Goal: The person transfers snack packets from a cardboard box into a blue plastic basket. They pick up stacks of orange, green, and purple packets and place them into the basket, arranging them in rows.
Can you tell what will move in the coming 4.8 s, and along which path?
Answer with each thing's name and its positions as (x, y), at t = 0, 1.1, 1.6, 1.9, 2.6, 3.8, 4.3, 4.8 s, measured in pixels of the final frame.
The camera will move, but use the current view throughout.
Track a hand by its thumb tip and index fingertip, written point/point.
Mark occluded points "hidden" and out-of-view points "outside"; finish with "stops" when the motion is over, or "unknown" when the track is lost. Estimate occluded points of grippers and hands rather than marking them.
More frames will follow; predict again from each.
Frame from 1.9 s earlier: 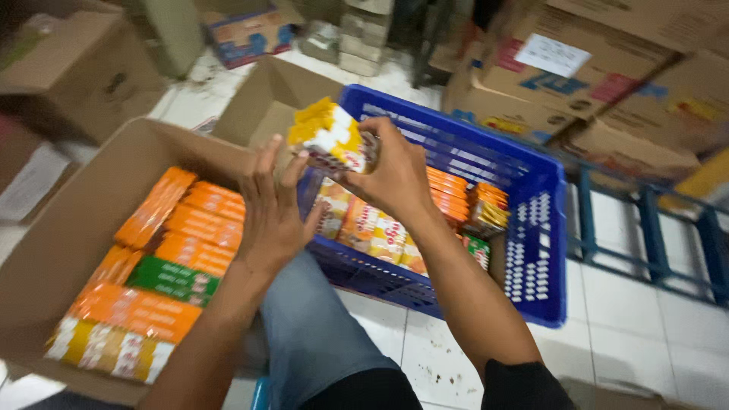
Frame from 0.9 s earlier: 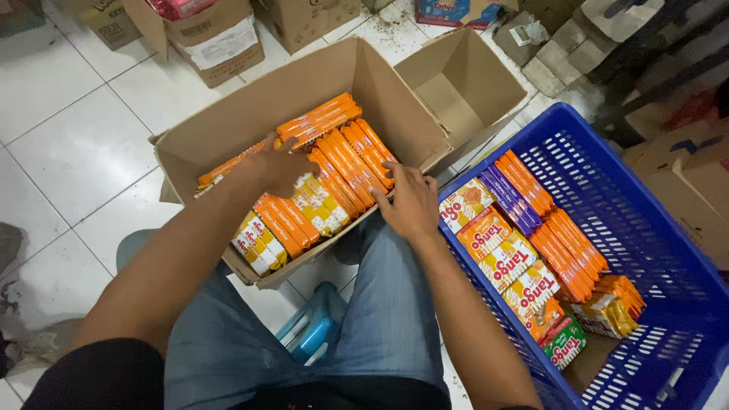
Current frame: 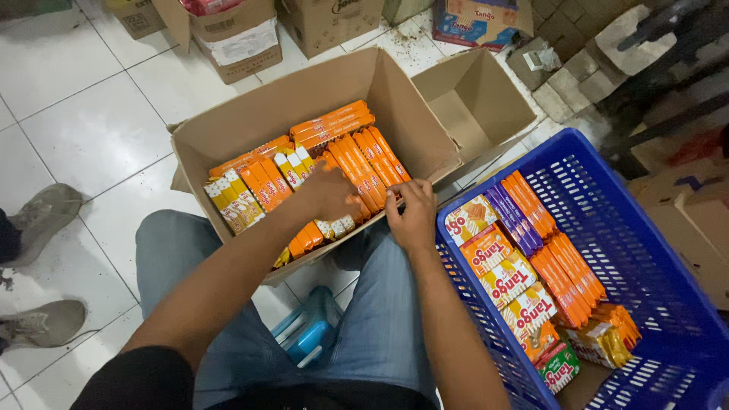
yellow and white wafer packet stack: (310, 186) (312, 191) (312, 191) (312, 191) (310, 188) (307, 193) (310, 189) (329, 202)
left hand: (360, 206)/(353, 199) (267, 167)/(236, 158) (274, 183)/(241, 159) (245, 181)/(226, 152) (227, 209)/(218, 189) (231, 212)/(192, 176) (224, 198)/(181, 180) (446, 248)/(464, 243)
right hand: (390, 193)/(389, 194) (390, 196)/(383, 189) (393, 198)/(386, 188) (392, 200)/(385, 189) (312, 185)/(324, 178) (317, 206)/(318, 173) (330, 193)/(329, 165) (536, 248)/(533, 231)

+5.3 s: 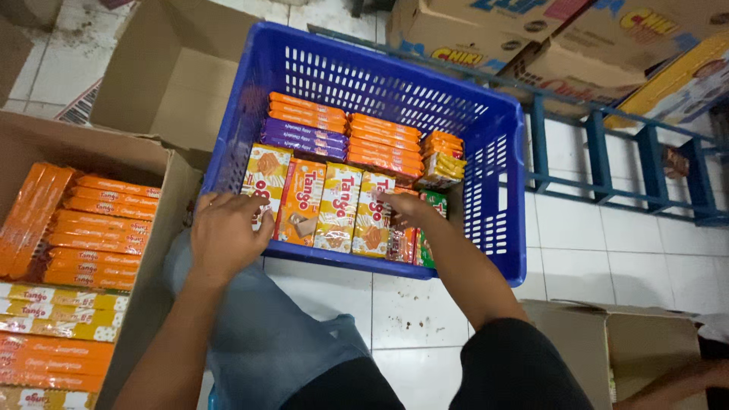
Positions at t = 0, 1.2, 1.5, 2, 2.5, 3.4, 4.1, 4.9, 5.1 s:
yellow and white wafer packet stack: (372, 214) (218, 124) (64, 176) (74, 251) (86, 286) (81, 284) (46, 285) (57, 279) (57, 279)
left hand: (271, 212)/(267, 208) (222, 198)/(121, 116) (6, 222)/outside (26, 282)/(47, 225) (111, 255)/(123, 246) (13, 241)/(15, 238) (128, 259)/(141, 254) (212, 193)/(202, 162) (237, 196)/(233, 173)
right hand: (378, 191)/(388, 203) (268, 166)/(271, 87) (58, 218)/outside (126, 233)/(112, 191) (127, 219)/(121, 194) (140, 217)/(137, 206) (136, 217)/(137, 206) (227, 160)/(223, 125) (323, 159)/(345, 131)

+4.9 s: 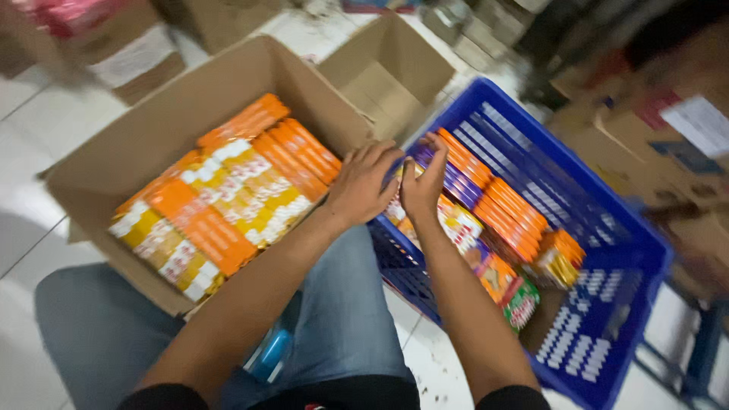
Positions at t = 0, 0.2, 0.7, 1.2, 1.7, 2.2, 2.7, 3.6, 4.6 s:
yellow and white wafer packet stack: (460, 228) (460, 228) (452, 240) (477, 241) (499, 153) (282, 92) (294, 131) (287, 160) (285, 150)
orange wafer packet stack: (435, 208) (435, 208) (435, 208) (435, 208) (435, 208) (435, 208) (435, 208) (435, 208) (416, 220)
left hand: (397, 180)/(404, 154) (406, 191)/(413, 173) (398, 192)/(405, 180) (397, 191)/(403, 181) (416, 195)/(459, 152) (274, 118)/(309, 83) (268, 147)/(299, 122) (320, 175)/(310, 173) (409, 195)/(413, 180)
right hand: (410, 161)/(428, 135) (464, 198)/(494, 186) (444, 237)/(450, 245) (455, 237)/(489, 232) (468, 184)/(524, 144) (307, 131)/(325, 57) (353, 100)/(345, 90) (343, 104)/(342, 95) (428, 205)/(431, 218)

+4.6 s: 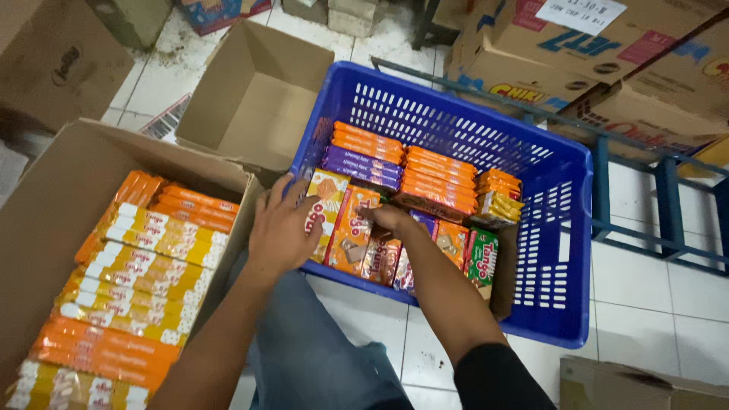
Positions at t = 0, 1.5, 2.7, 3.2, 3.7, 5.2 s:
orange wafer packet stack: (353, 228) (336, 152) (190, 200) (186, 201) (176, 202) (179, 201)
left hand: (317, 221)/(316, 203) (391, 163)/(412, 130) (158, 208)/(185, 175) (218, 206)/(207, 189) (237, 212)/(227, 199) (240, 209)/(236, 209)
right hand: (357, 208)/(369, 217) (359, 184)/(400, 123) (226, 182)/(216, 171) (227, 182)/(215, 165) stops

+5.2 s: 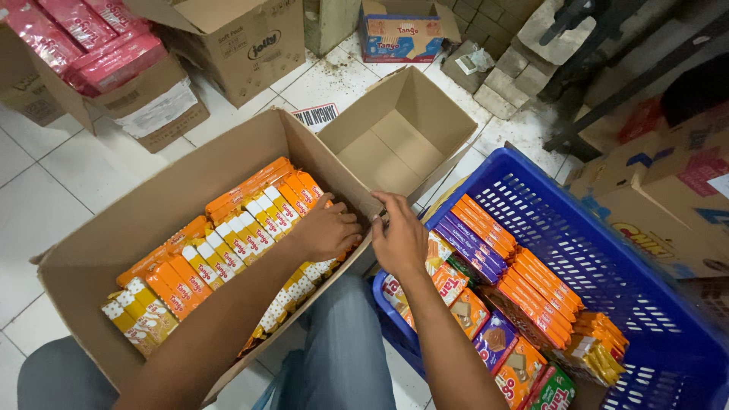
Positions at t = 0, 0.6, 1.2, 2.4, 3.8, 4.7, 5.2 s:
yellow and white wafer packet stack: (434, 253) (434, 253) (434, 253) (421, 255) (262, 246) (174, 195) (163, 231)
left hand: (359, 238)/(352, 233) (361, 241)/(353, 239) (337, 209)/(323, 203) (427, 296)/(430, 280) (188, 315)/(194, 249) (165, 230)/(156, 175) (168, 244)/(171, 216)
right hand: (378, 218)/(372, 193) (379, 218)/(374, 192) (379, 219)/(376, 193) (407, 268)/(403, 264) (254, 303)/(272, 210) (282, 258)/(282, 251) (281, 256)/(281, 250)

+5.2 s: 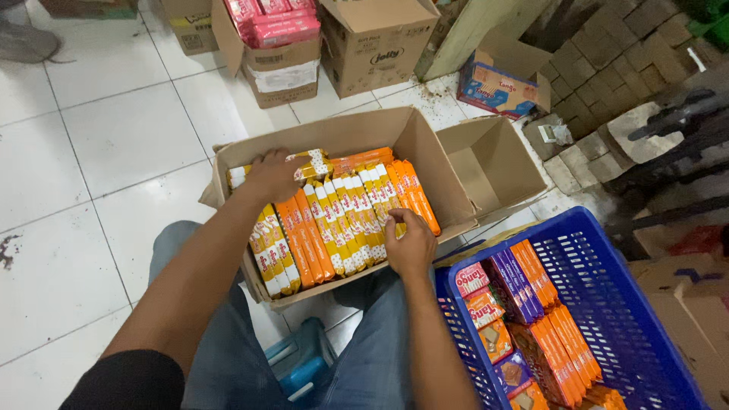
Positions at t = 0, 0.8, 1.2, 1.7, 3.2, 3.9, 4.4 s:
purple wafer packet stack: (515, 285) (515, 285) (515, 285) (515, 285) (508, 271) (538, 281) (538, 246)
left hand: (301, 179)/(308, 159) (338, 203)/(331, 171) (334, 204)/(332, 172) (326, 209)/(322, 176) (487, 319)/(491, 309) (490, 315)/(486, 304) (457, 303)/(468, 278)
right hand: (391, 220)/(391, 215) (393, 220)/(393, 215) (394, 222)/(394, 217) (394, 225)/(392, 221) (502, 295)/(523, 279) (537, 309)/(570, 287) (543, 292)/(591, 255)

